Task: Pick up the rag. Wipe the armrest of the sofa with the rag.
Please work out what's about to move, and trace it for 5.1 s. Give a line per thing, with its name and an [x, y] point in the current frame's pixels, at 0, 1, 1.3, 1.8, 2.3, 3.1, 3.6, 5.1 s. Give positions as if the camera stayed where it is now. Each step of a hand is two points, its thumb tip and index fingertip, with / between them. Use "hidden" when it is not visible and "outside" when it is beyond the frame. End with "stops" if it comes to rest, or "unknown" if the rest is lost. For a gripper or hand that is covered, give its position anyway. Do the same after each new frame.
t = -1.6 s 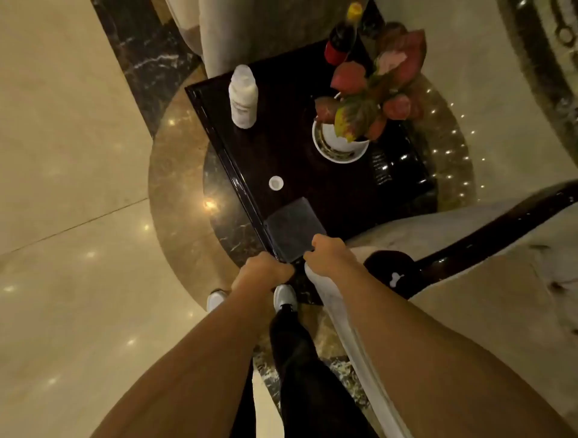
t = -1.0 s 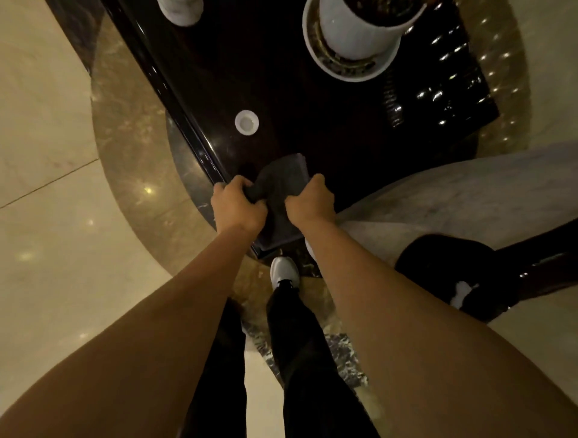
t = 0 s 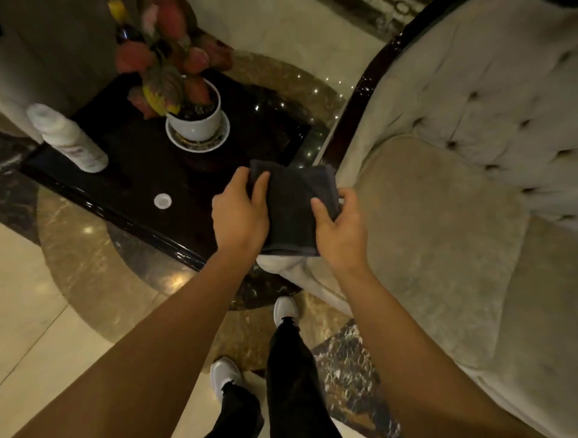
dark gray rag: [292, 209] [301, 204] [299, 199] [342, 146] [361, 106] [360, 110] [360, 99] [437, 1]
left hand: [265, 171]/[262, 182] [246, 182]/[266, 194] [253, 182]/[266, 194] [280, 168]/[279, 179] [283, 174]/[281, 191] [334, 185]/[305, 177] [355, 147]/[329, 117] [395, 64]/[377, 51]
right hand: [314, 199]/[324, 197] [263, 228]/[258, 195] [271, 213]/[270, 181] [329, 163]/[319, 136] [342, 107]/[344, 90] [337, 111]/[341, 89] [350, 104]/[339, 91] [418, 4]/[413, 9]

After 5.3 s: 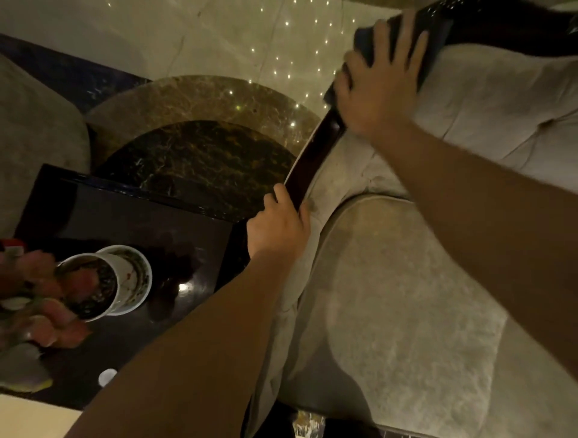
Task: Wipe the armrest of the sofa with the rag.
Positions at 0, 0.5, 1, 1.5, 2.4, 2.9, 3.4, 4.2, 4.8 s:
dark gray rag: [390, 58] [397, 60] [542, 31] outside outside outside outside outside outside
left hand: [304, 201]/[275, 187] [313, 181]/[284, 172] [481, 58]/outside [497, 56]/[479, 8] outside outside outside outside outside
right hand: [339, 74]/[354, 61] [360, 73]/[360, 46] [518, 29]/outside outside outside outside outside outside outside

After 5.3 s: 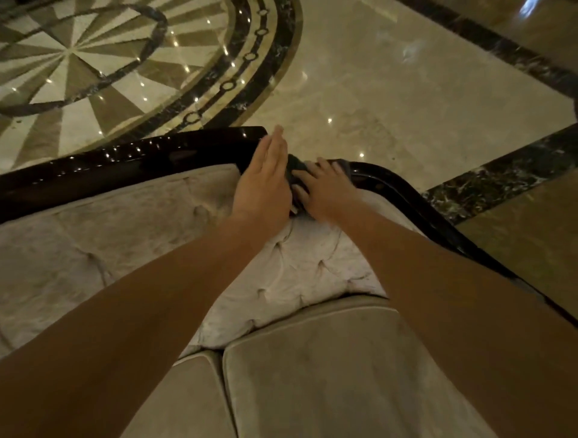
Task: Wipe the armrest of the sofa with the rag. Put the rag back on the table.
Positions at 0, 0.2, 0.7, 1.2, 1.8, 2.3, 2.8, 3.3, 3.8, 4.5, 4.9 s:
dark gray rag: [312, 178] [373, 178] [457, 247] [556, 318] outside outside outside outside outside outside outside
left hand: [289, 193]/[279, 161] [306, 193]/[286, 189] [443, 206]/[419, 204] [527, 282]/[512, 282] outside outside outside outside outside outside outside
right hand: [297, 184]/[297, 171] [370, 176]/[377, 163] [460, 243]/[469, 241] [535, 295]/[544, 284] outside outside outside outside outside outside outside

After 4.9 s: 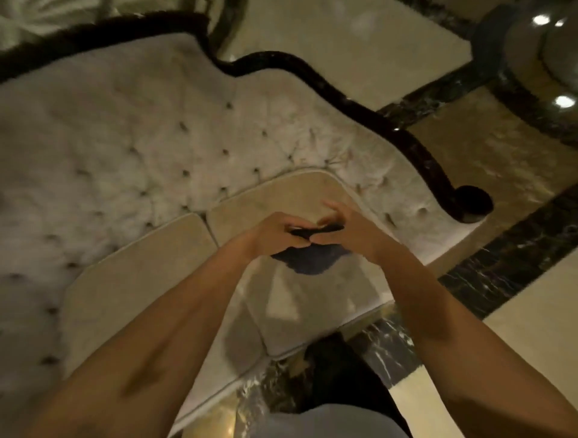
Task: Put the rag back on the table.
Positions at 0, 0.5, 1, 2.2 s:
dark gray rag: [310, 251] outside outside outside
left hand: [304, 244]/[316, 232] outside outside outside
right hand: [311, 240]/[316, 208] [42, 411]/[43, 412] outside outside

